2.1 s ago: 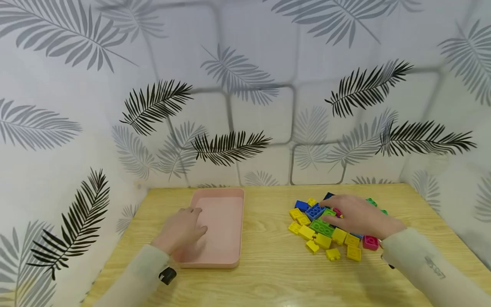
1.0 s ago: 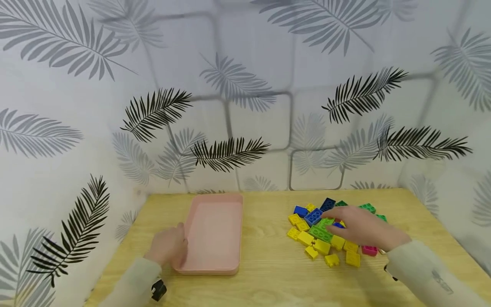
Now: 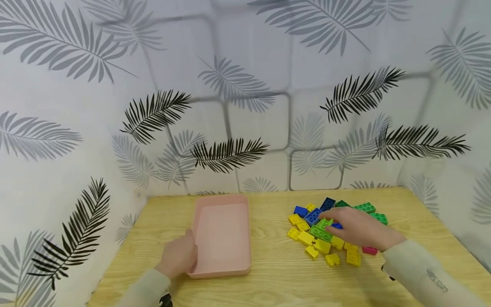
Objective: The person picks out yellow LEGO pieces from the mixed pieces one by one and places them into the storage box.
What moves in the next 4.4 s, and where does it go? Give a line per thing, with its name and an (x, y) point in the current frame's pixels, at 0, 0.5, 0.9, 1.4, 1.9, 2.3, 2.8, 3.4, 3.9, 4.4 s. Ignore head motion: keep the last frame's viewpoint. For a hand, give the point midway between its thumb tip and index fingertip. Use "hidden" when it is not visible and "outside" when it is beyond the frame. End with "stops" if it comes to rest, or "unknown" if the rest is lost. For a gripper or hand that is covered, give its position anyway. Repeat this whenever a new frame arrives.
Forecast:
pink storage tray: (221, 236) (233, 236) (245, 234) (253, 234) stops
yellow LEGO brick: (322, 246) (322, 246) (322, 246) (322, 246) (322, 246) (322, 246) (320, 244) (320, 245) (311, 235) (276, 224)
left hand: (196, 231) (207, 231) (218, 230) (225, 231) stops
right hand: (316, 218) (312, 224) (311, 228) (314, 238) (310, 239) (310, 240) (310, 241) (312, 241) (303, 235) (271, 223)

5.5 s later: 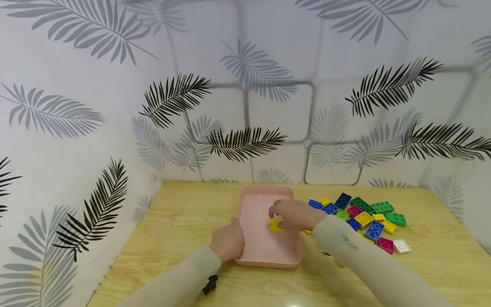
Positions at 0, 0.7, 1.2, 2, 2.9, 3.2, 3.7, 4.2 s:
small yellow LEGO brick: (339, 263) (339, 263) (342, 257) (316, 238) (278, 235) (277, 239) stops
right hand: (274, 219) (315, 235) (331, 256) (305, 236) (274, 235) (274, 237) (285, 231) (308, 237)

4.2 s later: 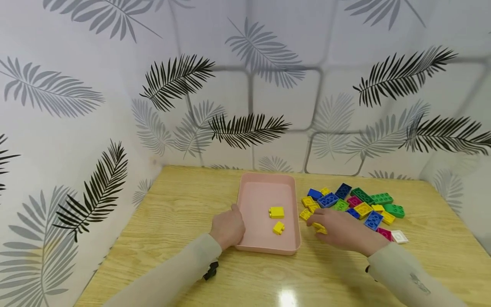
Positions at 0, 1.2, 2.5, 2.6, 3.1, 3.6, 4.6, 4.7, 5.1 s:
small yellow LEGO brick: hidden (324, 239) (265, 213) (264, 215) (262, 221) stops
right hand: (307, 226) (315, 236) (263, 210) (262, 211) (262, 215) (281, 212) (310, 222) stops

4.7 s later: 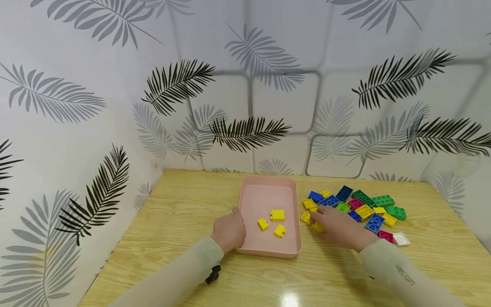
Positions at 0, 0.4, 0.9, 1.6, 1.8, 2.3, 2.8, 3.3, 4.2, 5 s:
yellow LEGO brick: (317, 226) (316, 226) (296, 223) (267, 241) stops
yellow LEGO brick: hidden hidden hidden (367, 248) (367, 248) (367, 248) hidden hidden (364, 248) (306, 226)
right hand: (310, 225) (309, 225) (289, 222) (262, 238) (262, 238) (272, 236) (302, 239) (334, 240) (348, 246) (297, 226)

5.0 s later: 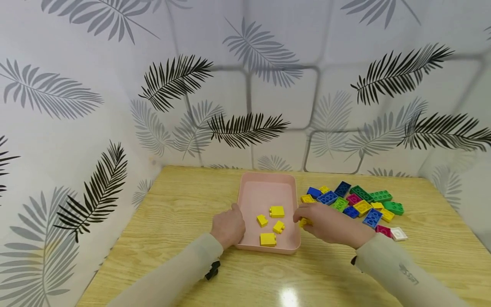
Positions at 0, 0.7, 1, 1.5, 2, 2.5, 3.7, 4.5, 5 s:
yellow LEGO brick: (305, 222) (284, 236) stops
yellow LEGO brick: (351, 224) (351, 224) (351, 224) (351, 224) (351, 224) (351, 226) (309, 202) (284, 190) (282, 198)
right hand: (296, 221) (278, 235) (278, 230) (296, 223) (329, 221) (340, 224) (302, 200) (277, 190) (274, 193)

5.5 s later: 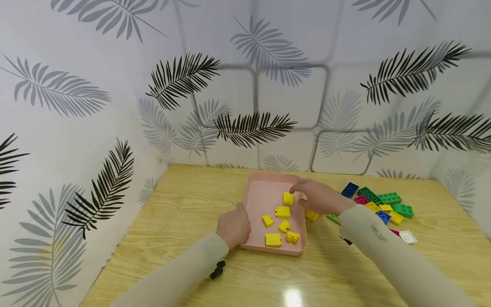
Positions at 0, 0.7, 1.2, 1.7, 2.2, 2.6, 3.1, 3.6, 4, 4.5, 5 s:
yellow LEGO brick: (312, 216) (312, 216) (311, 217) (312, 207) (286, 197) (276, 195) stops
right hand: (291, 195) (305, 212) (302, 214) (304, 207) (281, 197) (272, 197) (273, 199) (293, 203) (313, 208) (310, 209) (309, 210)

